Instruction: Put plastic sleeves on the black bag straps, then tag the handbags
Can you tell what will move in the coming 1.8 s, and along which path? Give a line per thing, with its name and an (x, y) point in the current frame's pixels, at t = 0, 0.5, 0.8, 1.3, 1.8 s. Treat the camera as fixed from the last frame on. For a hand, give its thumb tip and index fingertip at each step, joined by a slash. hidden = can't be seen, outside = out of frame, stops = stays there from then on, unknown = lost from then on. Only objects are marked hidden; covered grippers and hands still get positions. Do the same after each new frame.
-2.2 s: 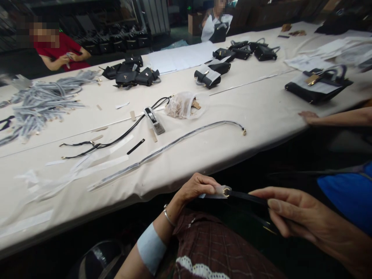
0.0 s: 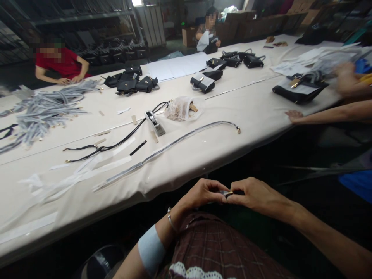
black bag strap with gold clasps: (228, 194) (226, 186) (224, 200) (224, 191) (226, 200)
translucent plastic sleeve: (222, 194) (219, 188) (202, 206) (208, 197) (210, 208)
left hand: (228, 201)/(229, 193) (222, 190)/(218, 181) (221, 195)/(220, 191) (212, 195)/(212, 193) (217, 202)/(220, 202)
right hand: (227, 196)/(237, 202) (231, 182)/(232, 193) (231, 198)/(233, 206) (230, 189)/(233, 199) (232, 195)/(232, 201)

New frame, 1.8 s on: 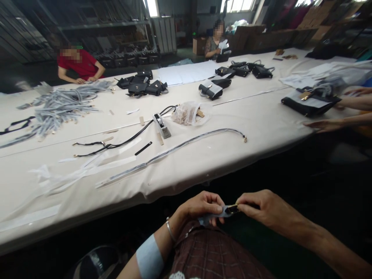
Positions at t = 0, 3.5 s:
black bag strap with gold clasps: (231, 209) (33, 211)
translucent plastic sleeve: (214, 215) (92, 253)
left hand: (222, 210)/(225, 210) outside/(18, 271)

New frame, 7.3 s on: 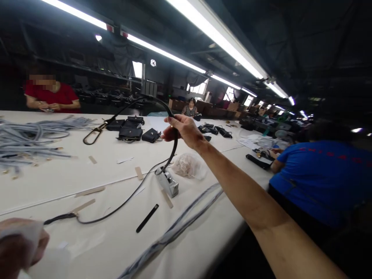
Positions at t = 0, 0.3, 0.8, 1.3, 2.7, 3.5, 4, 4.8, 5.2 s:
black bag strap with gold clasps: (176, 136) (301, 118) (336, 278) outside outside outside outside outside outside
right hand: (166, 119)/(166, 122) (284, 109)/(270, 107) outside outside outside outside outside outside outside

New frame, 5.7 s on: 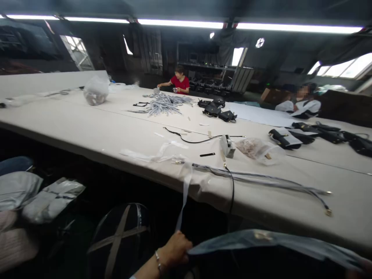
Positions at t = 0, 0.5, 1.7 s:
black bag strap with gold clasps: (261, 241) (248, 231) (255, 228)
translucent plastic sleeve: (257, 260) (237, 266) (235, 263)

